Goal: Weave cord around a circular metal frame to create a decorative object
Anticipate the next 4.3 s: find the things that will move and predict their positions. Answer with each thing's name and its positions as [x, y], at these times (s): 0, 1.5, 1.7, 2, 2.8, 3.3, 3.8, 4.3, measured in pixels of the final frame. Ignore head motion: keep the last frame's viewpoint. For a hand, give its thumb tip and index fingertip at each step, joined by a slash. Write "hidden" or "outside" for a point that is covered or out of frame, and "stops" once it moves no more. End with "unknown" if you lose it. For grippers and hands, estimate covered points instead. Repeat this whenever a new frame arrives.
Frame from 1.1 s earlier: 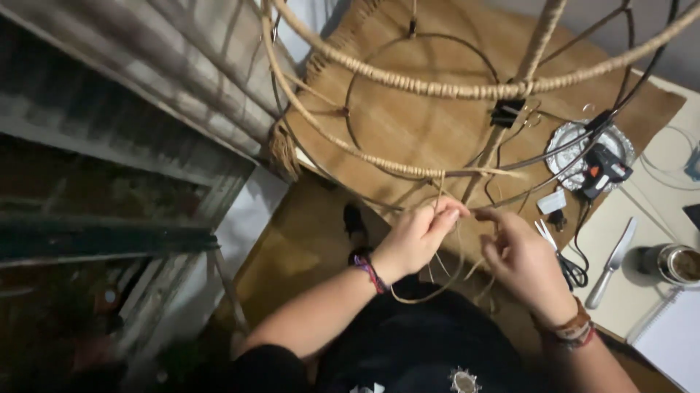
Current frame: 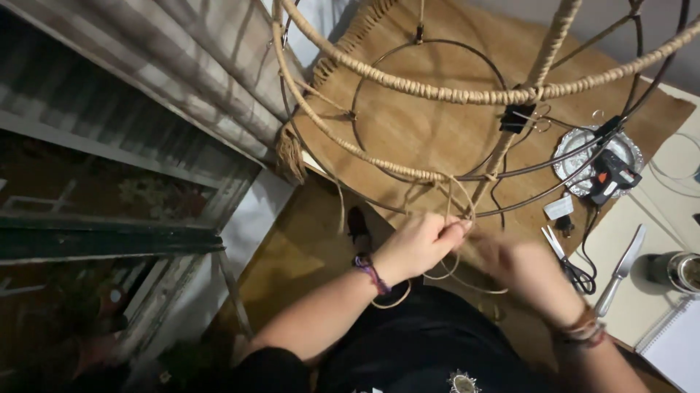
tan jute cord: [452, 227] [467, 159] [474, 182] [460, 216] [457, 232] [464, 227] [471, 214] [475, 221]
left hand: [461, 223]/[448, 250] [494, 111]/[489, 110] [464, 128]/[457, 105] [411, 201]/[426, 208] [452, 204]/[456, 240] [459, 212]/[474, 230] [466, 216]/[456, 221] [465, 211]/[443, 218]
right hand: [478, 265]/[476, 247] [475, 175]/[469, 159] [480, 189]/[472, 195] [466, 278]/[453, 285] [485, 274]/[492, 272] [489, 269]/[490, 278] [505, 266]/[481, 276] [518, 260]/[509, 273]

